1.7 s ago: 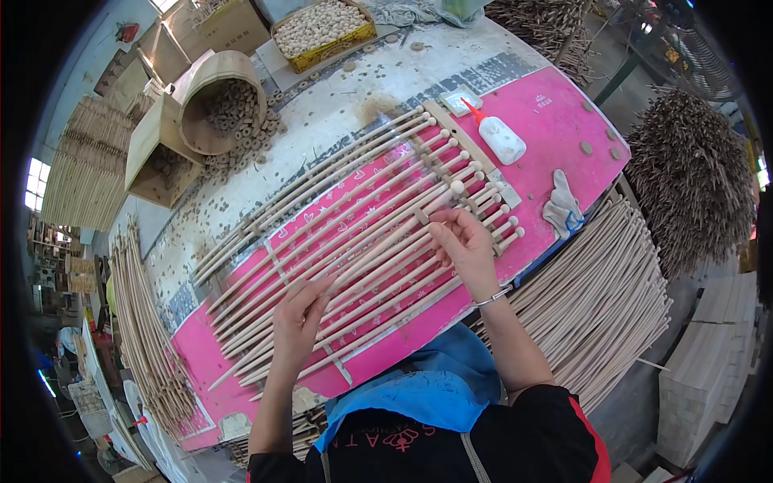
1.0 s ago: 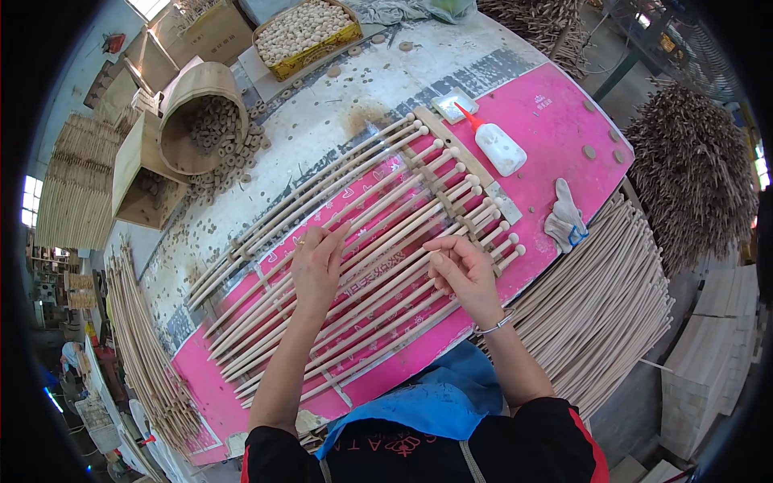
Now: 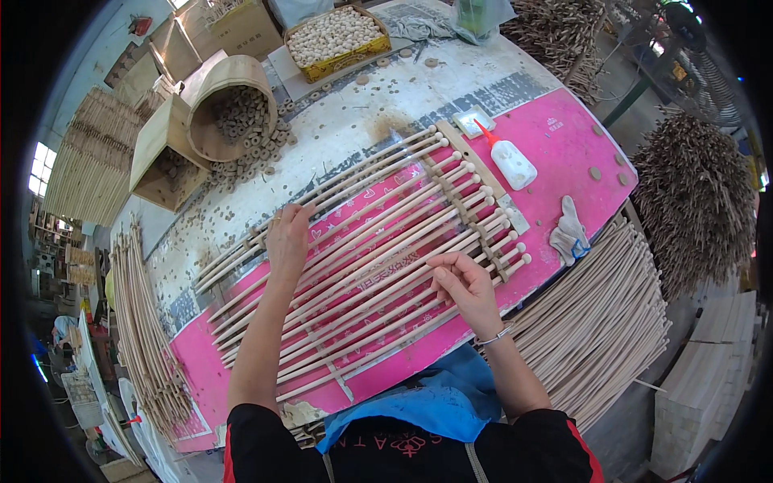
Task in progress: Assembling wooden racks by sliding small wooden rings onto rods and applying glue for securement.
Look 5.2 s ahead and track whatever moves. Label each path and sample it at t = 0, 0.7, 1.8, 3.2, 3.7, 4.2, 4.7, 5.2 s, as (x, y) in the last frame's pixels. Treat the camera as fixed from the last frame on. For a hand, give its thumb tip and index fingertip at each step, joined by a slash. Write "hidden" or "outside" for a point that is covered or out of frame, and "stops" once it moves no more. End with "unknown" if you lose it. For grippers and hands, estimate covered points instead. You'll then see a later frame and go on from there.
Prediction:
ball-tipped wooden rod with ring: (316, 209) (321, 290) (337, 335) (334, 330) (332, 301) (321, 217) (329, 214) (328, 215)
left hand: (304, 223)/(311, 209) (292, 323)/(291, 295) (324, 367)/(309, 330) (314, 357)/(315, 336) (312, 323)/(317, 301) (335, 213)/(343, 201) (350, 206)/(357, 196) (348, 205)/(357, 193)
right hand: (438, 270)/(429, 264) (391, 241)/(377, 257) (328, 361)/(319, 345) (392, 288)/(386, 273) (402, 253)/(400, 247) (408, 259)/(400, 253) (410, 257)/(401, 249) (432, 160)/(425, 149)

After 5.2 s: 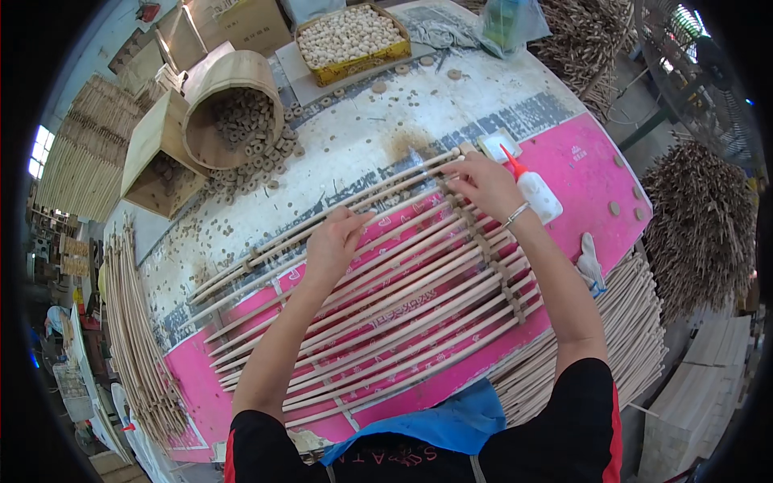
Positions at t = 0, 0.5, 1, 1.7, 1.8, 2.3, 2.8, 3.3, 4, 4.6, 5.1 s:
ball-tipped wooden rod with ring: (336, 237) (332, 238) (320, 247) stops
ball-tipped wooden rod with ring: (324, 222) (324, 222) (324, 220) (317, 284) (321, 299) (332, 335) (347, 367) (337, 387) (335, 368) (314, 283) (324, 236)
left hand: (359, 230)/(369, 216) (360, 232)/(371, 220) (332, 228)/(340, 210) (305, 309)/(315, 278) (277, 338)/(268, 306) (266, 405)/(251, 379) (329, 403)/(302, 364) (312, 418)/(295, 385) (311, 399)/(311, 377) (317, 292)/(321, 277) (352, 220)/(358, 212)
right hand: (453, 185)/(446, 172) (447, 190)/(443, 182) (449, 186)/(445, 179) (389, 245)/(374, 252) (407, 249)/(389, 259) (412, 298)/(395, 307) (343, 395)/(328, 374) (390, 360)/(379, 337) (405, 332)/(397, 313) (416, 298)/(408, 299) (415, 308)/(405, 306)

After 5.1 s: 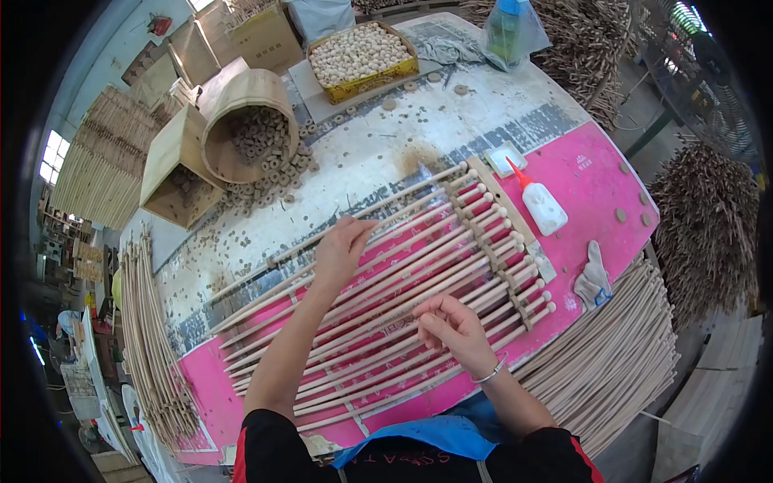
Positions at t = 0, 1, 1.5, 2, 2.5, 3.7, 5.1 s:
ball-tipped wooden rod with ring: (335, 227) (329, 231) (325, 317) (341, 364) (354, 386) (344, 374) (335, 236)
left hand: (367, 232)/(372, 224) (330, 238)/(332, 219) (316, 329)/(326, 309) (302, 403)/(287, 372) (330, 410)/(314, 371) (317, 399)/(320, 378) (344, 236)/(353, 222)
right hand: (425, 315)/(416, 314) (417, 325)/(409, 323) (401, 279)/(384, 282) (370, 336)/(356, 343) (347, 394)/(335, 377) (424, 318)/(423, 310) (465, 266)/(454, 255)

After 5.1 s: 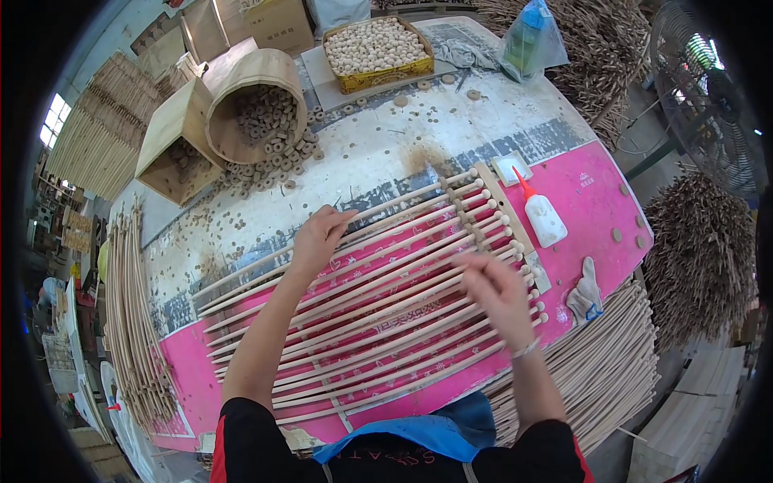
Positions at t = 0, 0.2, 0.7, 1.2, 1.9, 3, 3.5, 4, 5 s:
ball-tipped wooden rod with ring: (335, 226) (337, 223) (335, 219) (308, 247) (292, 254) (292, 254) hidden hidden hidden
white glue bottle with red nozzle: (543, 219) (543, 219) (543, 219) (547, 211) (550, 203) (551, 206) (246, 279) (215, 274) (223, 274)
left hand: (343, 226)/(353, 213) (345, 223)/(355, 210) (347, 222)/(356, 211) (363, 223)/(369, 212) (339, 250)/(323, 223) (343, 293)/(323, 264) (315, 266)/(292, 246) (320, 270)/(298, 250) (318, 270)/(298, 252)
right hand: (467, 269)/(457, 257) (469, 184)/(463, 174) (447, 184)/(446, 178) (464, 179)/(460, 171) (554, 199)/(566, 187) (573, 202)/(544, 183) (282, 271)/(281, 232) (246, 264)/(234, 239) (250, 262)/(243, 240)

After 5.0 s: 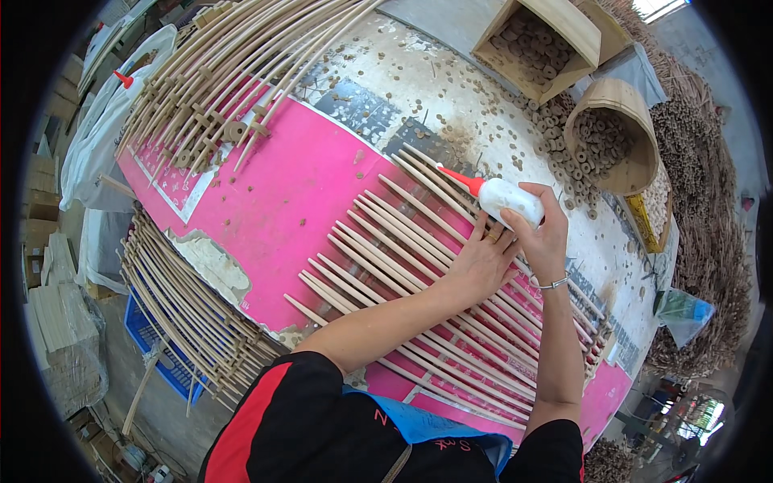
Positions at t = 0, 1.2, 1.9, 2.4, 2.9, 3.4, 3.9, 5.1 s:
white glue bottle with red nozzle: (507, 200) (499, 212) (492, 229) (479, 236) (474, 241) (472, 245) (466, 250) (459, 264)
left hand: (515, 272)/(517, 239) (513, 270)/(515, 243) (514, 269)/(520, 242) (491, 240)/(498, 223) (521, 264)/(527, 241) (524, 266)/(530, 241) stops
right hand: (508, 210)/(524, 190) (499, 221)/(514, 200) (491, 240)/(507, 216) (479, 245)/(493, 220) (476, 251)/(489, 225) (473, 254)/(487, 229) (469, 261)/(480, 235) (460, 274)/(470, 243)

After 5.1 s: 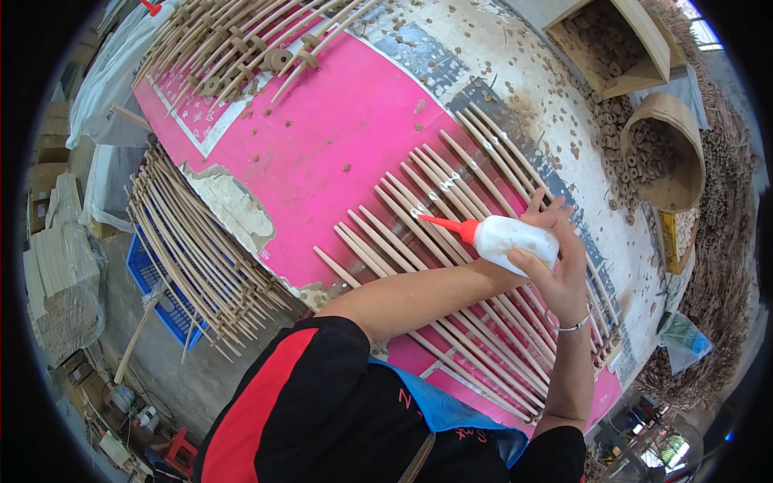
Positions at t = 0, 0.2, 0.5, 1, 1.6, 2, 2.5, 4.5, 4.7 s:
white glue bottle with red nozzle: (511, 243) (508, 242) (505, 244) (489, 247) (478, 247) (474, 250) (469, 250) (511, 236) (533, 237)
left hand: (565, 259)/(577, 234) (562, 260)/(574, 231) (563, 258)/(574, 224) (556, 228)/(564, 193) (528, 217)/(541, 188) (522, 216)/(538, 189) (522, 214)/(541, 188) (567, 251)/(571, 245) (570, 256)/(579, 245)
right hand: (510, 254)/(525, 223) (508, 255)/(523, 223) (505, 257)/(519, 224) (488, 261)/(500, 226) (479, 260)/(490, 224) (473, 264)/(481, 225) (468, 267)/(475, 225) (513, 250)/(522, 214) (534, 251)/(544, 218)

